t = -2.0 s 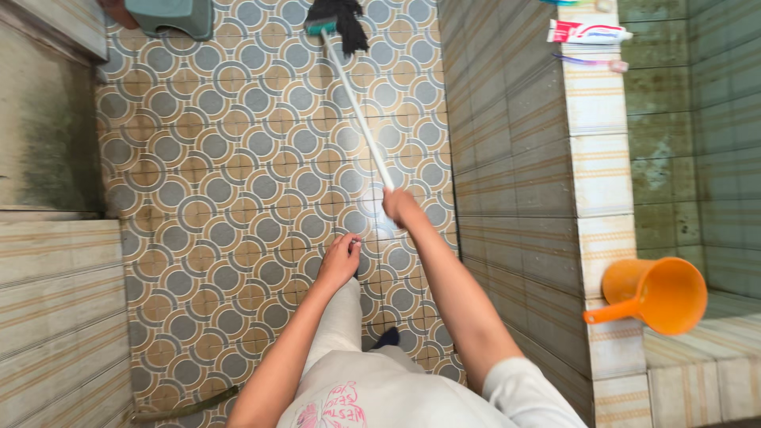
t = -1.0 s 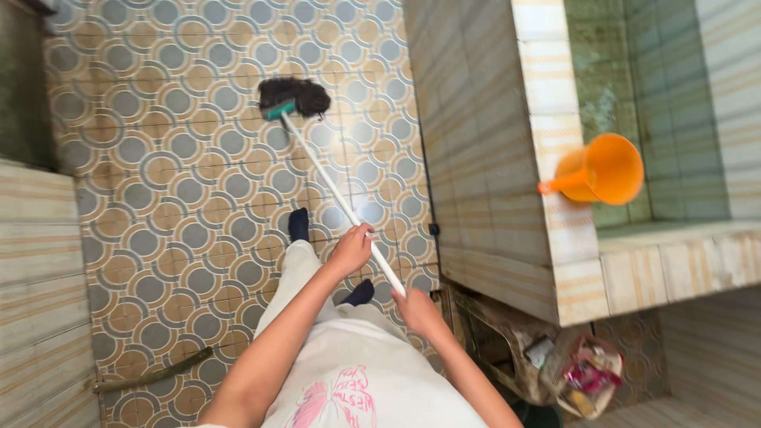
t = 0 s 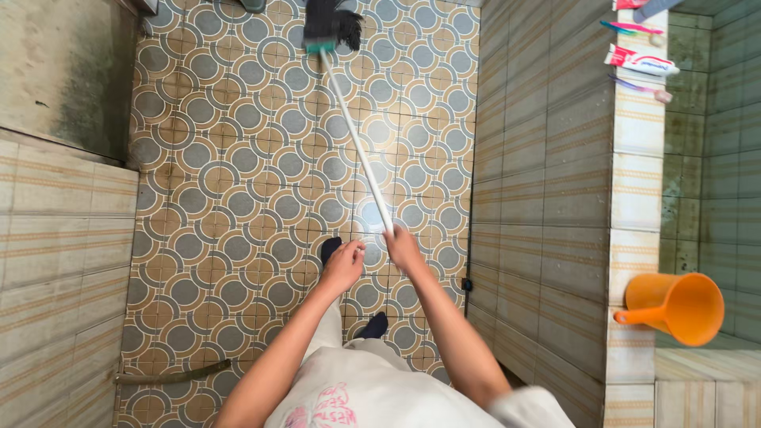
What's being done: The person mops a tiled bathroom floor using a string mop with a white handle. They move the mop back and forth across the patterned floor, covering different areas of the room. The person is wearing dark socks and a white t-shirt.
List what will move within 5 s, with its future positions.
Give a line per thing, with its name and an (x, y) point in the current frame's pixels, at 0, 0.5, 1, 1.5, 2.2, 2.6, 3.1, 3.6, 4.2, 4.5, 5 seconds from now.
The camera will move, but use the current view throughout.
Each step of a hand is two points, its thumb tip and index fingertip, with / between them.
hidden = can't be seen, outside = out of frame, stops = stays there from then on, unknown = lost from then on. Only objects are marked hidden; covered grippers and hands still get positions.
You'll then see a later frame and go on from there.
string mop with white handle: (353, 131) (368, 236) (324, 94) (332, 118) (341, 261) (263, 135) (261, 153) (305, 257) (209, 107) (210, 121) (287, 257)
left hand: (362, 252)/(362, 248) (397, 299)/(400, 291) (338, 248)/(338, 244) (350, 243)/(349, 239) (367, 301)/(367, 294) (308, 271)/(309, 264) (304, 260)/(304, 254) (364, 292)/(364, 284) (270, 250)/(267, 241) (269, 243)/(262, 232) (346, 286)/(343, 273)
right hand: (386, 232)/(390, 236) (427, 371)/(434, 351) (357, 177)/(361, 166) (369, 212)/(374, 197) (421, 390)/(416, 359) (314, 209)/(315, 191) (319, 238)/(319, 218) (401, 380)/(396, 351) (273, 179)/(276, 170) (277, 197)/(277, 186) (392, 375)/(386, 343)

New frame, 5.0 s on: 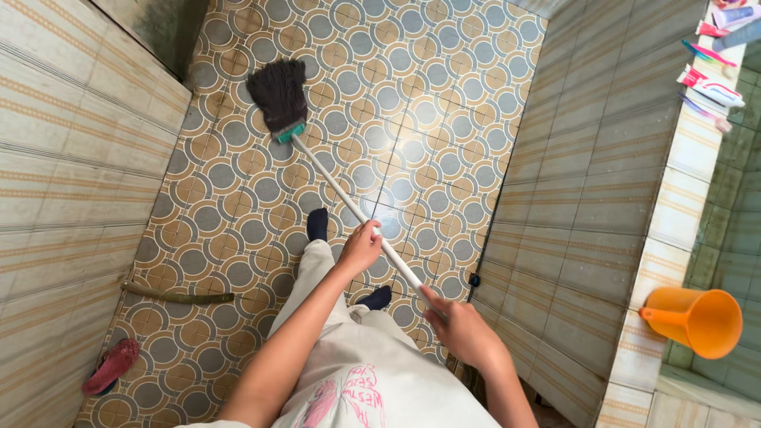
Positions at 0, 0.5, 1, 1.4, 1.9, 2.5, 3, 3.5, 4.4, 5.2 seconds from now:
string mop with white handle: (339, 190) (294, 129) (294, 132) (333, 201) (273, 129) (375, 211) (366, 188) (306, 39) (364, 214) (313, 51)
left hand: (379, 238)/(378, 226) (343, 217)/(340, 205) (340, 209)/(337, 200) (380, 243)/(379, 233) (331, 207)/(328, 188) (416, 265)/(418, 260) (397, 250)/(394, 238) (326, 175)/(321, 162) (399, 267)/(395, 254) (323, 174)/(324, 172)
right hand: (425, 313)/(422, 285) (349, 220)/(347, 202) (361, 227)/(357, 205) (436, 319)/(426, 286) (341, 214)/(334, 194) (460, 333)/(462, 305) (408, 292)/(416, 289) (331, 117)/(342, 135) (415, 347)/(423, 357) (336, 145)/(340, 158)

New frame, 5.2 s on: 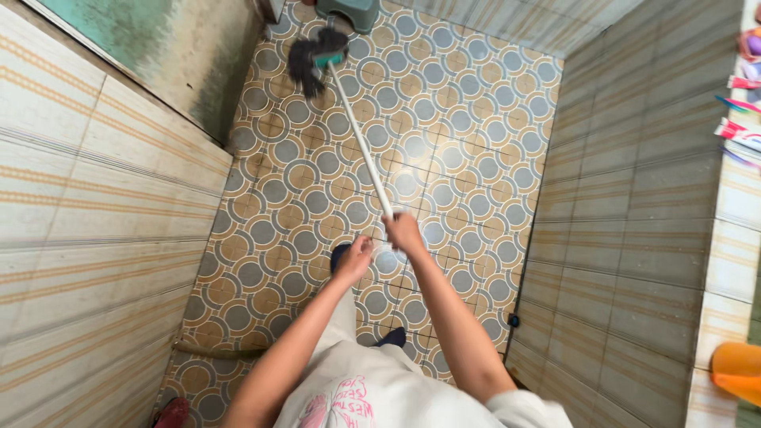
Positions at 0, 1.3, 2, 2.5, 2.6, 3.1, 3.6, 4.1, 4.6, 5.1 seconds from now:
string mop with white handle: (358, 134) (418, 285) (386, 144) (411, 207) (416, 237) (437, 287) (419, 170) (417, 86) (438, 204) (449, 307)
left hand: (371, 244)/(370, 240) (446, 343)/(441, 326) (385, 250)/(379, 236) (426, 276)/(422, 262) (435, 291)/(429, 276) (447, 347)/(442, 329) (410, 271)/(403, 256) (382, 231)/(379, 226) (421, 283)/(418, 269) (448, 358)/(448, 346)
right hand: (383, 217)/(387, 228) outside (399, 215)/(399, 222) (450, 332)/(446, 340) (460, 378)/(454, 380) outside (423, 256)/(419, 267) (420, 152)/(419, 162) (459, 323)/(455, 337) outside

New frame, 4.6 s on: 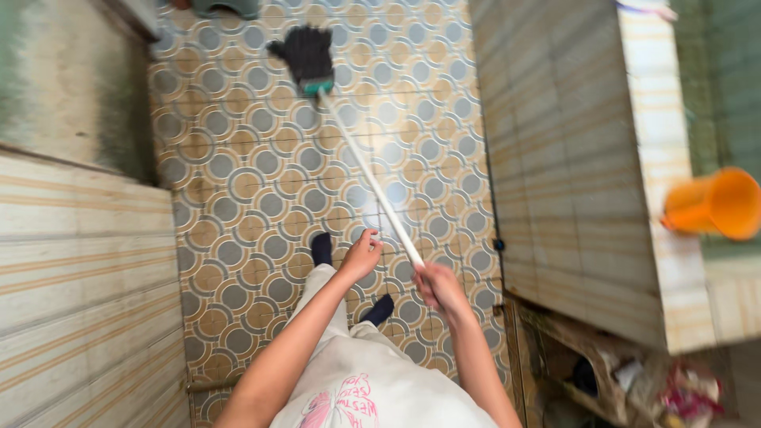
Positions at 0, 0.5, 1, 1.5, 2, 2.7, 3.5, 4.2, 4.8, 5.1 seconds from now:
string mop with white handle: (360, 160) (409, 255) (379, 170) (343, 60) (367, 111) (432, 260) (382, 76) (397, 124) (436, 256) (422, 203)
left hand: (381, 243)/(375, 232) (431, 302)/(428, 292) (401, 259)/(396, 246) (358, 201)/(355, 192) (385, 219)/(382, 210) (456, 322)/(449, 312) (379, 202)/(373, 193) (399, 227)/(395, 215) (455, 312)/(450, 306) (432, 283)/(427, 268)
right hand: (420, 266)/(420, 280) (470, 393)/(465, 400) (408, 256)/(406, 263) (363, 120)/(365, 125) (401, 208)/(399, 215) (486, 402)/(477, 397) (394, 152)/(396, 157) (420, 221)/(419, 232) (471, 392)/(468, 397) (438, 309)/(435, 320)

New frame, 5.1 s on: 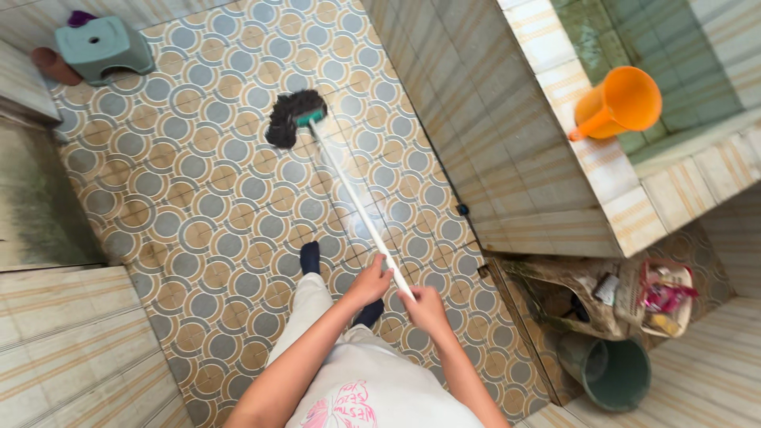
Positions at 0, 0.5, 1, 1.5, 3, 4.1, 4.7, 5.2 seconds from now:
string mop with white handle: (354, 197) (315, 109) (376, 206) (389, 233) (332, 114) (299, 84) (311, 78) (409, 210)
left hand: (390, 270)/(383, 257) (344, 228)/(342, 224) (401, 264)/(399, 258) (418, 280)/(415, 273) (367, 197)/(364, 192) (348, 200)/(342, 194) (350, 185)/(346, 179) (438, 246)/(435, 240)
right hand: (399, 292)/(401, 304) (351, 181)/(349, 185) (444, 320)/(443, 332) (443, 348)/(444, 361) (389, 204)/(392, 217) (343, 151)/(348, 159) (364, 156)/(367, 164) (501, 323)/(491, 324)

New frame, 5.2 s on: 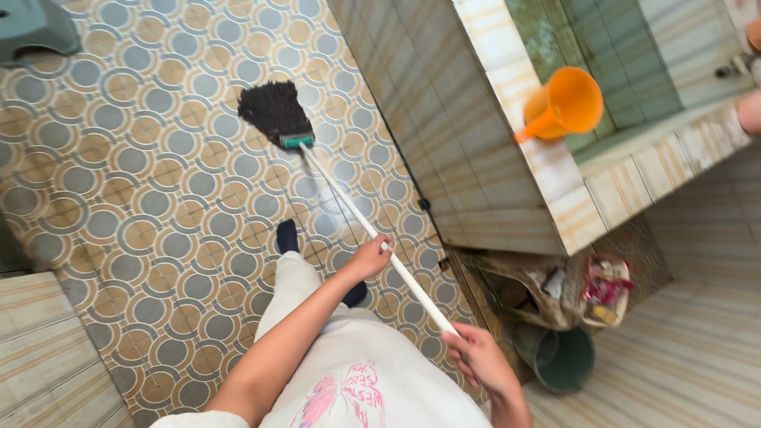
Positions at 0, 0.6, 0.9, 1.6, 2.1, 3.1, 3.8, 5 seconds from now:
string mop with white handle: (358, 215) (339, 145) (292, 49) (338, 98) (423, 207) (368, 56) (456, 182) outside
left hand: (390, 250)/(388, 243) (372, 227)/(367, 215) (336, 184)/(331, 177) (369, 182)/(364, 175) (461, 265)/(454, 260) (397, 158)/(389, 146) (477, 228)/(471, 216) (361, 155)/(354, 151)
right hand: (443, 334)/(436, 334) (384, 234)/(377, 234) (326, 131)/(326, 138) (398, 196)/(393, 195) (506, 326)/(494, 316) (402, 139)/(400, 135) (537, 282)/(525, 269) (371, 64)/(370, 73)

